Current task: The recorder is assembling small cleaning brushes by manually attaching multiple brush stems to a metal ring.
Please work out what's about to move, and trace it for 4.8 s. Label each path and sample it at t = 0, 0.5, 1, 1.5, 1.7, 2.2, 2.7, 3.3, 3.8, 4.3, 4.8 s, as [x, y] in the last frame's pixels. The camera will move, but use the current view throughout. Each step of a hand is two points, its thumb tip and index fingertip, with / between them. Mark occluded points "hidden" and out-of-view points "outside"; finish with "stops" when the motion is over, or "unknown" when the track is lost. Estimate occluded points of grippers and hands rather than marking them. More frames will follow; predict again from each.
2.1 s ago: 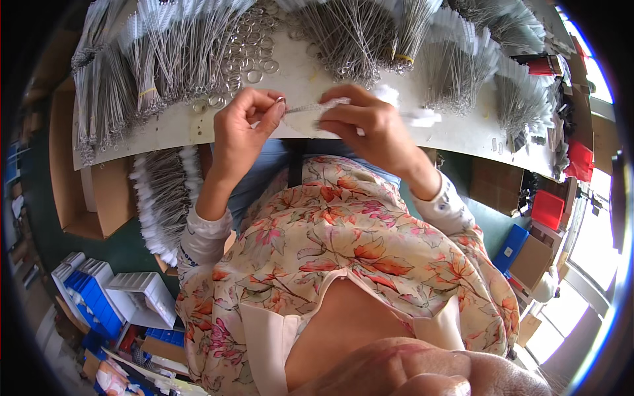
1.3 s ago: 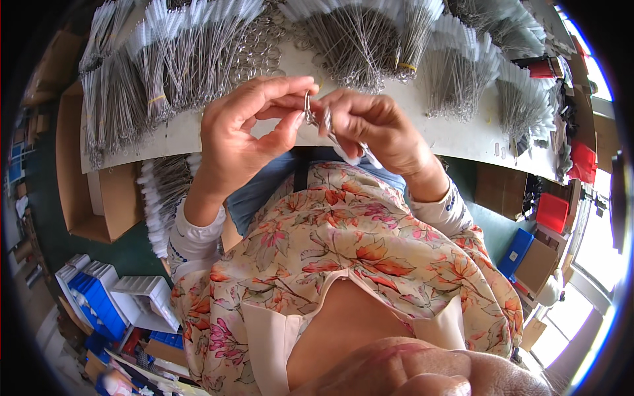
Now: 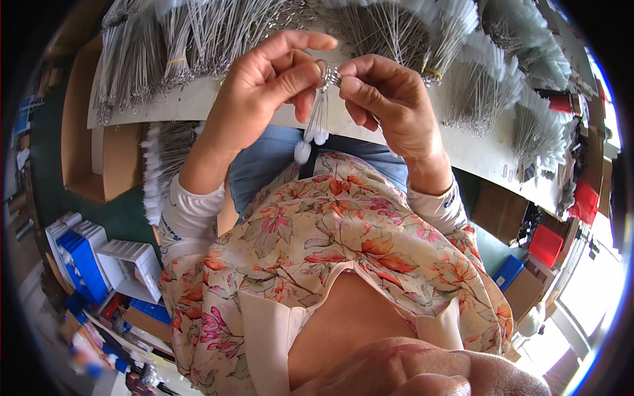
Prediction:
brush set on metal ring: [321, 104] [288, 119] [202, 133] [206, 178] hidden hidden hidden hidden hidden hidden hidden
left hand: [308, 60]/[322, 60] [268, 90]/[273, 84] [201, 125]/[205, 126] [213, 194]/[210, 193] [240, 160]/[231, 159] outside outside unknown
right hand: [347, 80]/[335, 80] [299, 100]/[293, 96] [280, 126]/[275, 120] [288, 136]/[285, 135] [286, 136]/[283, 135] [428, 36]/[419, 30] outside outside outside/[502, 1] [537, 12]/[538, 17] outside

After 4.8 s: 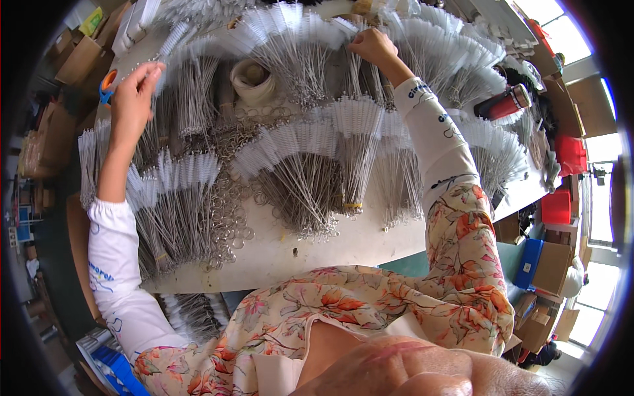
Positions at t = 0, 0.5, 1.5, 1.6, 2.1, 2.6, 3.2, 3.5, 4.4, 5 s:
brush set on metal ring: [166, 49] [216, 78] [441, 189] [415, 210] [413, 208] [287, 244] [282, 248] [263, 246] [309, 245] [309, 245]
left hand: [159, 71]/[160, 71] [215, 131]/[233, 118] [320, 264]/[319, 252] [321, 267]/[318, 257] [253, 222]/[245, 221] [246, 262]/[253, 257] [253, 291]/[242, 284] [250, 288]/[242, 284] [188, 195]/[189, 195] [114, 229]/[114, 231]
right hand: [352, 47]/[355, 43] outside [393, 230]/[388, 227] [352, 246]/[353, 241] [350, 233]/[349, 227] [267, 280]/[263, 274] [276, 297]/[271, 291] [262, 297]/[257, 289] [300, 149]/[310, 138] [418, 101]/[409, 101]

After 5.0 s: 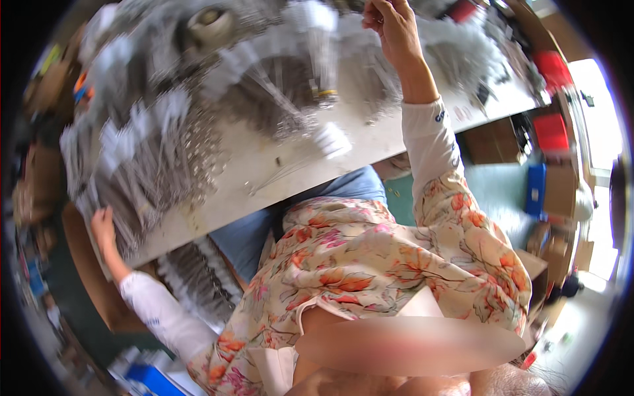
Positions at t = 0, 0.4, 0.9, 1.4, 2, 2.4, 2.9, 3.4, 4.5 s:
brush set on metal ring: [297, 161] [297, 161] [297, 161] [297, 161] [297, 161] [297, 161] [297, 161] [297, 161] [273, 198]
bunch of wire brushes: hidden [392, 41] [388, 36] [474, 54] [484, 16] [325, 83] [387, 115] [333, 197] hidden
left hand: [108, 208]/[108, 211] [108, 200]/[109, 202] [92, 181]/[92, 173] [110, 182]/[117, 177] [191, 147]/[203, 138] [327, 105]/[326, 94] [342, 160]/[344, 142] [329, 201]/[322, 187] [247, 198]/[244, 178]
right hand: outside [398, 53]/[402, 50] [406, 49]/[412, 51] [478, 57]/[483, 59] [498, 13]/[485, 11] [348, 98]/[324, 74] [386, 115]/[382, 122] [340, 198]/[338, 201] [272, 192]/[271, 200]

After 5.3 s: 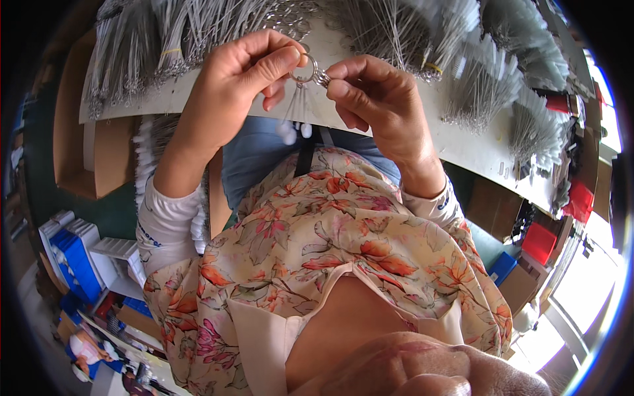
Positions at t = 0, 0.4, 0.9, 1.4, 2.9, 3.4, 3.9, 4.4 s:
brush set on metal ring: [305, 89] [272, 117] [217, 101] hidden hidden hidden hidden hidden
left hand: [297, 62]/[306, 60] [238, 93]/[261, 86] [171, 106]/[191, 95] [225, 159]/[223, 160] outside outside outside unknown
right hand: [333, 86]/[327, 82] [279, 106]/[273, 101] [221, 120]/[219, 95] [273, 144]/[269, 141] outside unknown

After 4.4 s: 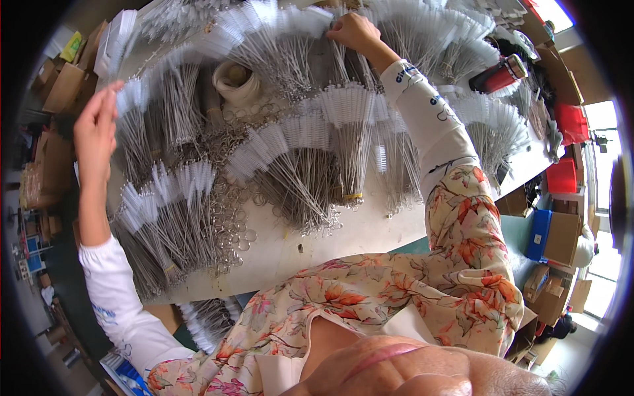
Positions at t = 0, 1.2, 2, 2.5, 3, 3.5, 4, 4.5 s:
brush set on metal ring: [119, 61] [339, 229] [338, 240] [332, 210] [284, 246] [267, 236] [262, 238] [304, 233]
left hand: [112, 94]/[122, 87] [334, 252]/[337, 249] [315, 282]/[309, 277] [256, 234]/[251, 232] [262, 291]/[260, 279] [257, 295]/[249, 292] [246, 283]/[242, 268] [183, 212]/[178, 212]
right hand: [329, 36]/[335, 31] [345, 208]/[328, 212] [320, 272]/[322, 275] [319, 245]/[320, 240] [290, 293]/[278, 296] [271, 297]/[265, 297] [263, 285]/[262, 279] [274, 164]/[278, 151]

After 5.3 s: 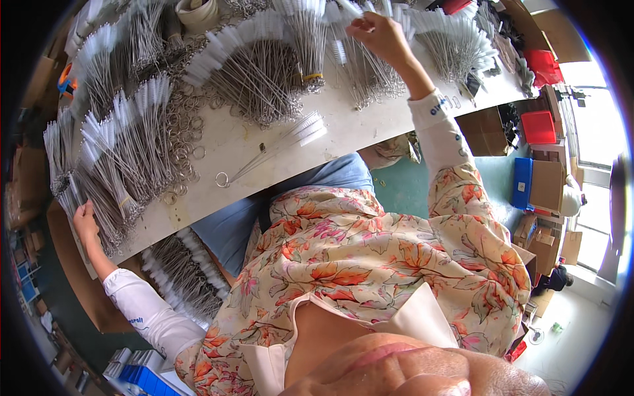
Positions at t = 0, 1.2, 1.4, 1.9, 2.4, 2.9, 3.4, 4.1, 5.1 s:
brush set on metal ring: [272, 150] [272, 150] [272, 150] [272, 150] [272, 150] [272, 150] [267, 159] [257, 181] [245, 180]
bunch of wire brushes: [355, 14] [365, 14] outside [261, 171] [409, 93] [314, 177] [239, 188] hidden hidden
left hand: [88, 200]/[92, 205] [88, 189]/[95, 176] [130, 159]/[142, 145] [278, 116]/[263, 103] [298, 166]/[293, 145] [266, 192]/[255, 180] [202, 181]/[203, 180] [224, 183]/[212, 157] [196, 172]/[203, 165]
right hand: [348, 29]/[356, 23] [369, 23]/[371, 22] outside [308, 74]/[286, 84] [365, 124]/[366, 120] [312, 173]/[313, 176] [249, 182]/[246, 178] [257, 186]/[256, 186] [240, 178]/[236, 175]

